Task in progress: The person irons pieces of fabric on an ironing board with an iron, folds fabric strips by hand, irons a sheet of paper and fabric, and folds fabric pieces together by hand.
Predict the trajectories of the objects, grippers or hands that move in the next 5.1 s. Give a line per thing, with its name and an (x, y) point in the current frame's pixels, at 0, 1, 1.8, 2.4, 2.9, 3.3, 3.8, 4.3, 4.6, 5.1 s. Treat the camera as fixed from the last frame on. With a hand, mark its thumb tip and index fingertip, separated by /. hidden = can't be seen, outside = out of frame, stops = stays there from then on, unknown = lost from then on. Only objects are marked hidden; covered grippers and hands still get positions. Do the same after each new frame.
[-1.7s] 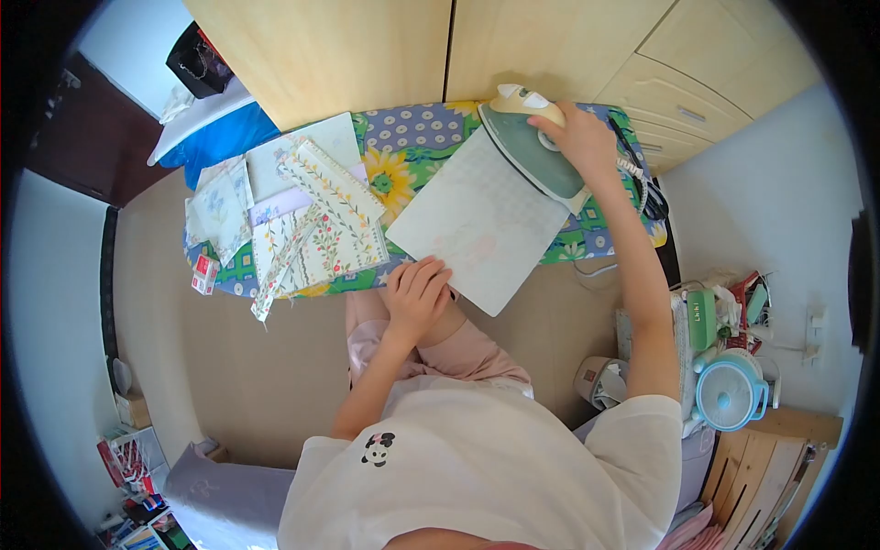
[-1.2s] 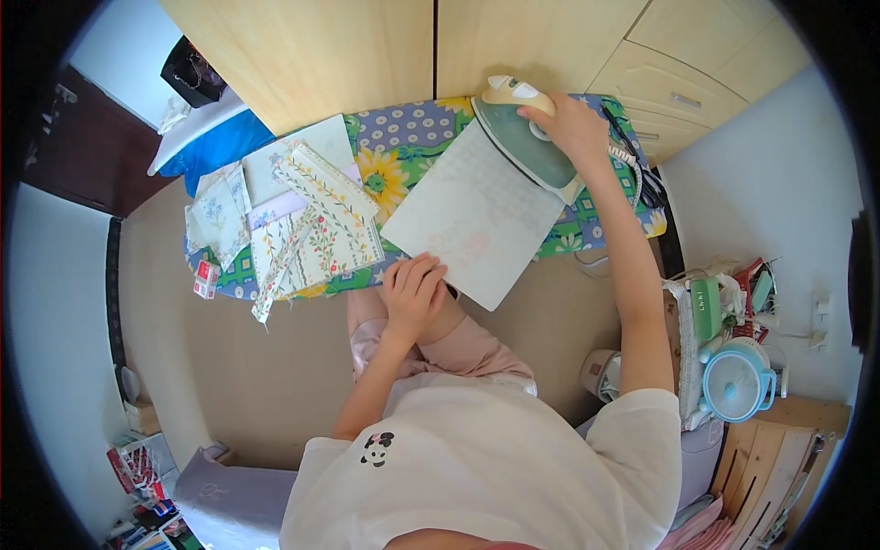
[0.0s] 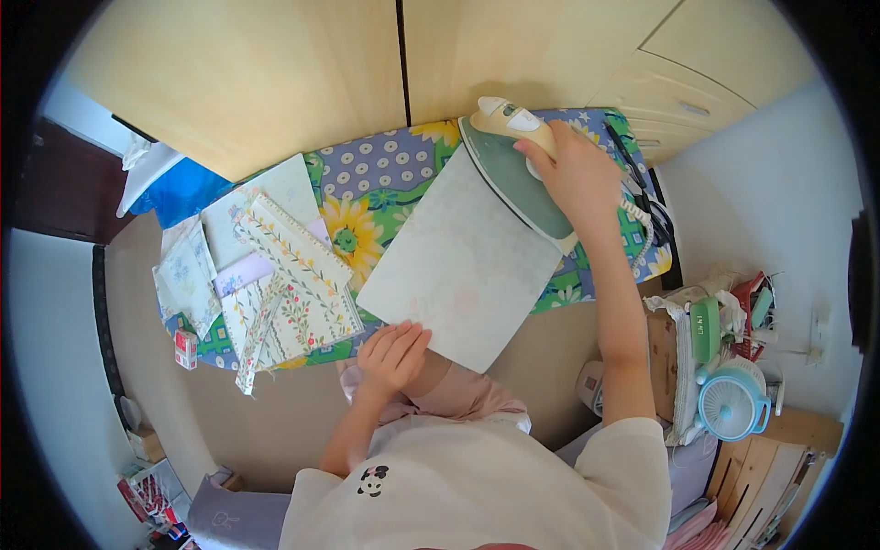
green and cream iron: (520, 168) (514, 158) (510, 168) (482, 210) (469, 228) (450, 261) (425, 298) (417, 329) (437, 351) (569, 322)
left hand: (415, 343)/(425, 333) (414, 347)/(424, 336) (416, 341)/(424, 333) (418, 343)/(424, 337) (414, 347)/(420, 340) (402, 361)/(408, 357) (396, 367)/(399, 363) (400, 380)/(393, 376) (395, 379)/(387, 377) (418, 360)/(432, 351)
right hand: (519, 149)/(552, 140) (519, 149)/(555, 138) (510, 153)/(541, 130) (483, 194)/(502, 164) (466, 214)/(492, 179) (446, 252)/(473, 212) (422, 293)/(449, 248) (408, 328)/(442, 285) (431, 355)/(458, 307) (583, 326)/(609, 276)

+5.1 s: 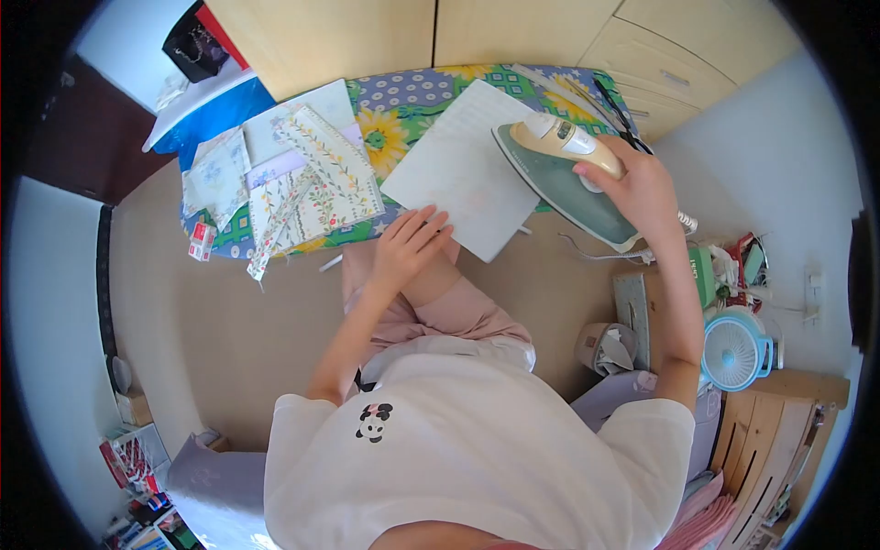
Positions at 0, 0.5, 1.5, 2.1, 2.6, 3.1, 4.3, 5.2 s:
green and cream iron: (567, 179) (587, 184) (519, 166) (557, 119) (571, 111) (513, 116) (508, 85) (525, 91)
large white fabric sheet: (467, 170) (469, 142) (461, 160) stops
left hand: (431, 243)/(446, 229) (448, 210)/(446, 189) (468, 225)/(471, 205) (467, 225)/(470, 207) (465, 227)/(469, 212) (436, 226)/(423, 202) (424, 228)/(424, 203) (432, 229)/(423, 203)
right hand: (577, 171)/(595, 146) (597, 175)/(613, 156) (519, 160)/(541, 143) (556, 106)/(576, 97) (567, 90)/(588, 84) (509, 104)/(532, 89) (508, 67)/(524, 59) (533, 71)/(549, 66)

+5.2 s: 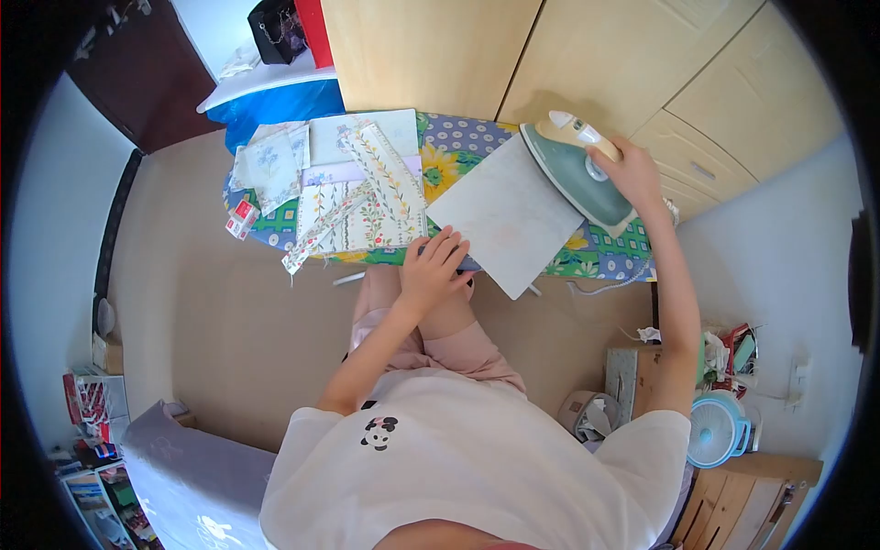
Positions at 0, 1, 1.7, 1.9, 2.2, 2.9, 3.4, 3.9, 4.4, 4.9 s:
green and cream iron: (579, 168) (586, 188) (588, 186) (588, 186) (589, 186) (611, 187) stops
white fabric strip with yellow leaf pattern: (386, 177) (386, 177) (386, 177) (386, 177) (396, 176) (486, 210) (486, 278) (500, 278) stops
left hand: (466, 270)/(465, 245) (455, 269)/(466, 246) (449, 263)/(455, 241) (386, 207)/(393, 187) (379, 193)/(400, 179) (482, 191)/(493, 191) (494, 242)/(504, 252) (496, 259)/(498, 239) (496, 262)/(494, 251) (488, 257)/(488, 251)
right hand: (588, 151)/(601, 148) (596, 171)/(613, 163) (598, 168)/(614, 163) (598, 168)/(615, 165) (599, 168)/(615, 161) (514, 225)/(534, 165) (516, 259)/(517, 245) (505, 263)/(510, 255) (502, 272)/(510, 264) (503, 266)/(519, 267)

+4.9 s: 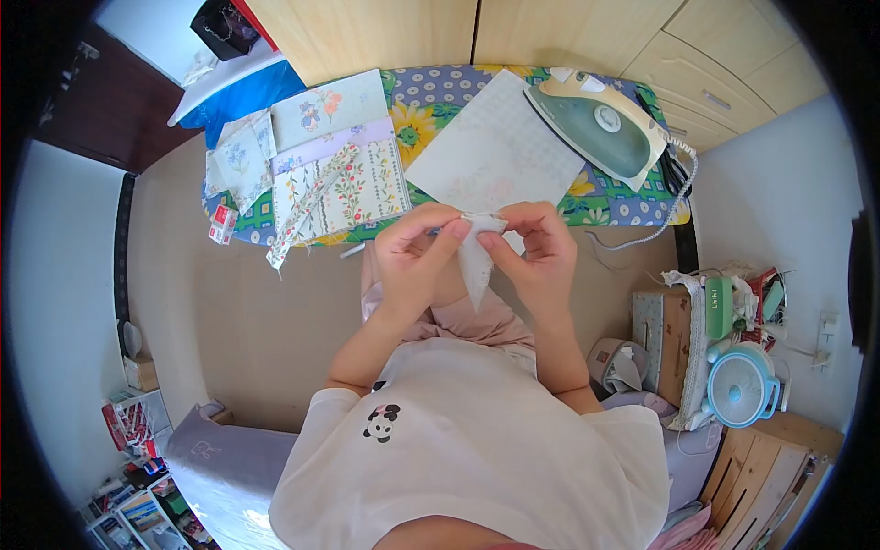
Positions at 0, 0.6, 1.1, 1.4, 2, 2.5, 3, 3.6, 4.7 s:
white fabric strip with yellow leaf pattern: (477, 254) (480, 260) (480, 264) (482, 260) (485, 250) (491, 227) (509, 205) (509, 203) (514, 197)
left hand: (463, 227)/(462, 220) (469, 224)/(468, 222) (473, 231)/(473, 226) (476, 232)/(474, 227) (481, 240)/(484, 240) (481, 241)/(483, 246) (486, 249)/(482, 220) (487, 251)/(492, 230) (469, 250)/(472, 246)
right hand: (481, 236)/(501, 235) (485, 231)/(489, 225) (489, 223)/(493, 217) (487, 221)/(490, 215) (491, 191)/(489, 186) (494, 141)/(489, 139) (530, 111)/(525, 107) (528, 114)/(527, 108) (565, 107)/(559, 105)

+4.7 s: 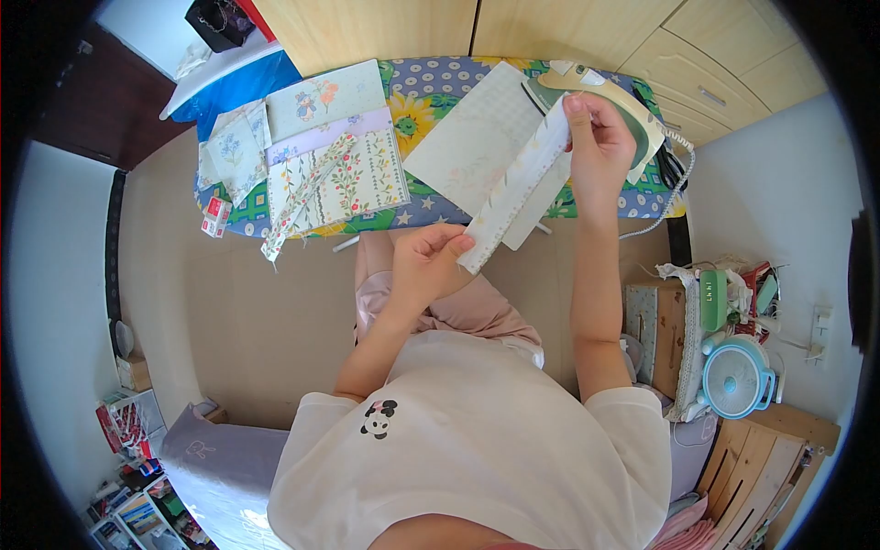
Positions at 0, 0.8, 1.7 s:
white fabric strip with yellow leaf pattern: (517, 186) (509, 202) (509, 208)
left hand: (470, 240)/(473, 236) (485, 232)/(490, 204) (475, 235)/(474, 217)
right hand: (569, 97)/(562, 96) (529, 127)/(527, 121) (566, 143)/(557, 138)

